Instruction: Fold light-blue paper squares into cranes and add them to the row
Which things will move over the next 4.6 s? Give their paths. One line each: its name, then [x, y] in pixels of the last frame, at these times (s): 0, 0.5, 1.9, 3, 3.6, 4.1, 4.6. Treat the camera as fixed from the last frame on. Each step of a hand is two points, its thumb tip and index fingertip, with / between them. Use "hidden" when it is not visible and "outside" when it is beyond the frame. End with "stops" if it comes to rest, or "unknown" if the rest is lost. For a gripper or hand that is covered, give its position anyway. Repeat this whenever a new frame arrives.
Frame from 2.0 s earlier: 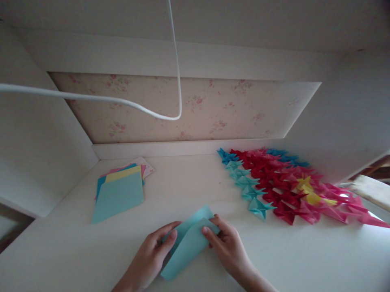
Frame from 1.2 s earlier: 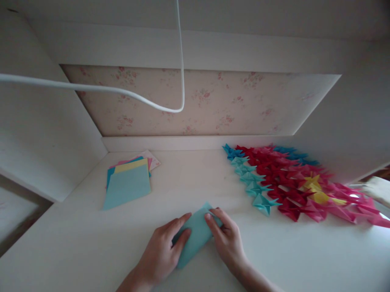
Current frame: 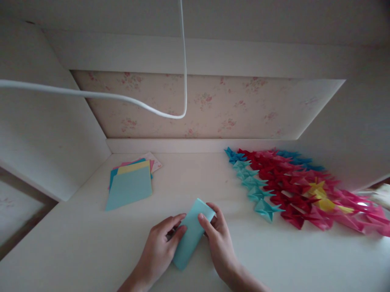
light-blue paper square: [193, 233] [193, 234] [192, 236] [190, 238] [188, 235] [187, 232] [185, 230]
left hand: [185, 227]/[189, 217] [184, 227]/[190, 215] [185, 231]/[186, 211] [181, 229]/[185, 210] [179, 225]/[182, 208] [175, 222]/[179, 205] [174, 219]/[176, 204]
right hand: [201, 213]/[205, 205] [203, 210]/[203, 206] [195, 212]/[192, 217] [207, 207]/[200, 222] [199, 211]/[197, 229] [192, 222]/[194, 241] [189, 227]/[196, 247]

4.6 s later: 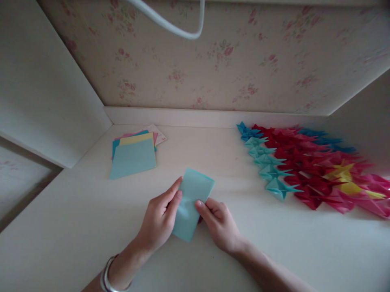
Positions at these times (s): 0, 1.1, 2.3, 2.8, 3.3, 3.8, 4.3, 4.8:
light-blue paper square: [191, 204] [186, 196] [190, 196] [196, 189] [194, 200] [194, 210] [192, 214] [189, 217]
left hand: [180, 192]/[182, 178] [173, 190]/[180, 182] [178, 193]/[177, 181] [183, 198]/[186, 199] [185, 200]/[183, 183] [189, 202]/[192, 190] [188, 200]/[192, 189] [185, 196]/[190, 195]
right hand: [196, 201]/[202, 219] [184, 226]/[185, 235] [210, 188]/[201, 197] [207, 199]/[200, 207] [205, 202]/[207, 216] [201, 203]/[202, 211] [197, 205]/[197, 207] [199, 202]/[197, 203]

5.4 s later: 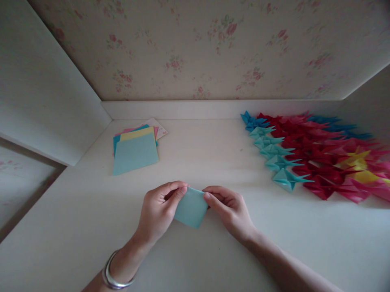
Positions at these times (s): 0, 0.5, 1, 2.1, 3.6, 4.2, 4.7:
light-blue paper square: [192, 208] [191, 204] [187, 199] [196, 210] [206, 215] [207, 215] [193, 193]
left hand: [185, 188]/[188, 187] [183, 186]/[184, 184] [178, 181]/[178, 180] [192, 191]/[194, 192] [190, 193]/[195, 188] [189, 191]/[194, 196] [179, 184]/[176, 181]
right hand: [204, 194]/[201, 196] [204, 194]/[200, 199] [198, 201]/[197, 211] [203, 195]/[204, 211] [213, 191]/[220, 202] [211, 186]/[215, 203] [206, 196]/[204, 186]

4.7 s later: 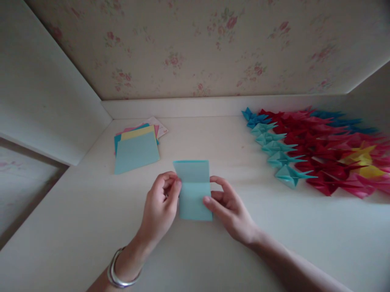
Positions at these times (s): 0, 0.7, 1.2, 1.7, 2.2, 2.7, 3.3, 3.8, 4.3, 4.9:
light-blue paper square: [194, 191] [201, 190] [194, 180] [195, 172] [196, 171] [196, 173] [196, 175] [196, 175] [197, 175] [199, 173]
left hand: [180, 182]/[178, 179] [187, 197]/[198, 190] [183, 190]/[194, 183] [189, 193]/[192, 185] [197, 197]/[199, 190] [197, 195]/[200, 197] [198, 195]/[194, 191] [199, 191]/[183, 178] [199, 191]/[202, 199] [200, 198]/[197, 190]
right hand: [208, 194]/[206, 183] [219, 186]/[215, 180] [214, 207]/[208, 197] [212, 202]/[210, 200] [216, 190]/[215, 201] [217, 187]/[213, 193] [216, 185]/[216, 191] [216, 185]/[222, 181] [216, 183]/[221, 181] [220, 180]/[222, 181]

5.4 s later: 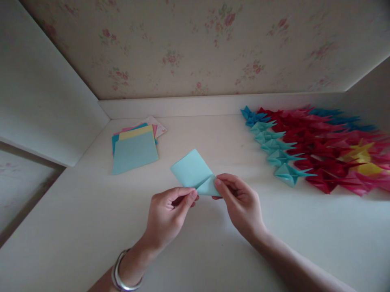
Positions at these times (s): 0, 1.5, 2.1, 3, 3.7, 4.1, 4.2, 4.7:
light-blue paper square: [196, 173] [199, 173] [198, 173] [196, 180] [195, 187] [195, 184] [196, 187] [190, 191]
left hand: [196, 194]/[198, 194] [191, 190]/[195, 193] [195, 186]/[182, 172] [200, 193]/[202, 196] [206, 199]/[206, 199] [202, 193]/[206, 201] [203, 195]/[206, 202] [205, 196]/[206, 199]
right hand: [217, 182]/[215, 180] [217, 181]/[215, 176] [215, 182]/[214, 178] [214, 182]/[213, 181] [213, 183]/[213, 190] [211, 183]/[212, 190] [212, 183]/[212, 190] [209, 187]/[209, 186]

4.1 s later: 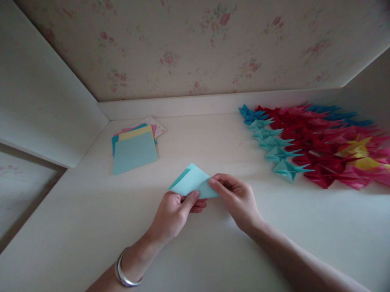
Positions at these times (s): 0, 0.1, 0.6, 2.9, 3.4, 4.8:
light-blue paper square: [194, 182] [195, 184] [190, 188] hidden [197, 177] [201, 175]
right hand: [210, 180]/[211, 188] [211, 180]/[211, 187] [208, 184]/[208, 184] [213, 187]/[212, 175] [208, 195]/[204, 197] [217, 179]/[215, 191]

